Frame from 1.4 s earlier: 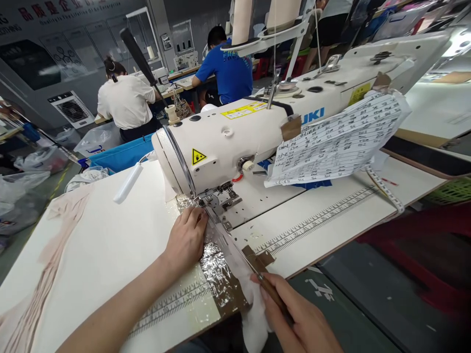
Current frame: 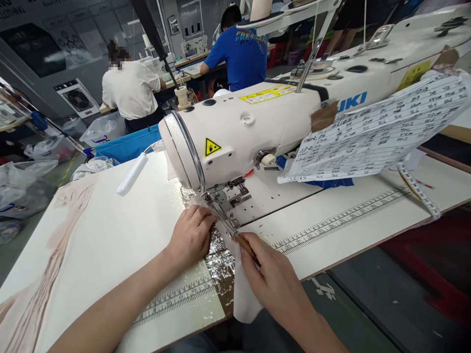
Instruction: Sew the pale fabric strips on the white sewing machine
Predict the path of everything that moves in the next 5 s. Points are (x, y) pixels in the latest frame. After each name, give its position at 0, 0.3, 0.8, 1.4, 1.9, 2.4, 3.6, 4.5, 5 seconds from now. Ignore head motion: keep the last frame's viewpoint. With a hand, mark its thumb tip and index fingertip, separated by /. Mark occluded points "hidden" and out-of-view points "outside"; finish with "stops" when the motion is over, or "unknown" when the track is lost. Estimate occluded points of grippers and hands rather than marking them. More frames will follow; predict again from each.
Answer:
pale pink fabric piece: (237, 267) (235, 267) (228, 266) (220, 263) (214, 243) (211, 243) (212, 244) (212, 243) (212, 247)
wooden-handled awl: (241, 241) (239, 239) (234, 241) (242, 282) (227, 225) (224, 223) stops
left hand: (206, 222)/(218, 217) (204, 222)/(214, 212) (204, 220)/(211, 209) (204, 204)/(206, 208) (205, 203)/(205, 209) (205, 203)/(205, 209) (205, 203)/(206, 207) (206, 203)/(204, 206) (207, 208)/(211, 209)
right hand: (246, 246)/(235, 244) (241, 241)/(232, 241) (236, 246)/(225, 239) (260, 288)/(246, 297) (234, 233)/(228, 223) (231, 231)/(226, 221) (229, 231)/(223, 220) (233, 233)/(225, 222) (234, 235)/(227, 219)

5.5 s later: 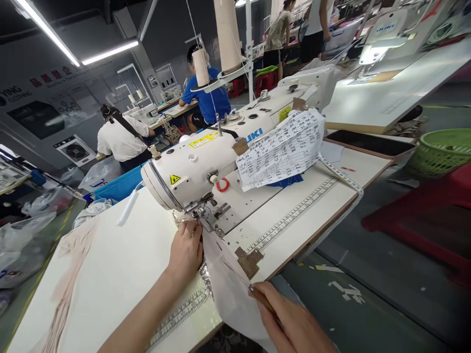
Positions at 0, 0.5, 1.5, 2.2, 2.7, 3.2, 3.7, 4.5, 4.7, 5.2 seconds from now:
pale pink fabric piece: (227, 279) (228, 283) (225, 276) (215, 266) (208, 260) (210, 250) (192, 228) (189, 226) (187, 224) (179, 220)
wooden-handled awl: (254, 291) (250, 285) (229, 263) (217, 253) (218, 255) (230, 256) (248, 251) (248, 252) (249, 251) (209, 248)
left hand: (193, 238)/(204, 228) (194, 241)/(205, 229) (205, 249)/(209, 232) (202, 243)/(204, 228) (195, 240)/(201, 227) (204, 248)/(207, 233) (206, 252)/(208, 233) (208, 252)/(208, 233) (207, 250)/(207, 231) (199, 240)/(201, 226)
right hand: (261, 299)/(247, 299) (268, 294)/(245, 283) (248, 273)/(233, 267) (232, 260)/(221, 258) (227, 263)/(219, 261) (240, 263)/(230, 263) (249, 255)/(242, 257) (250, 256)/(243, 255) (246, 255)/(240, 246) (215, 254)/(206, 247)

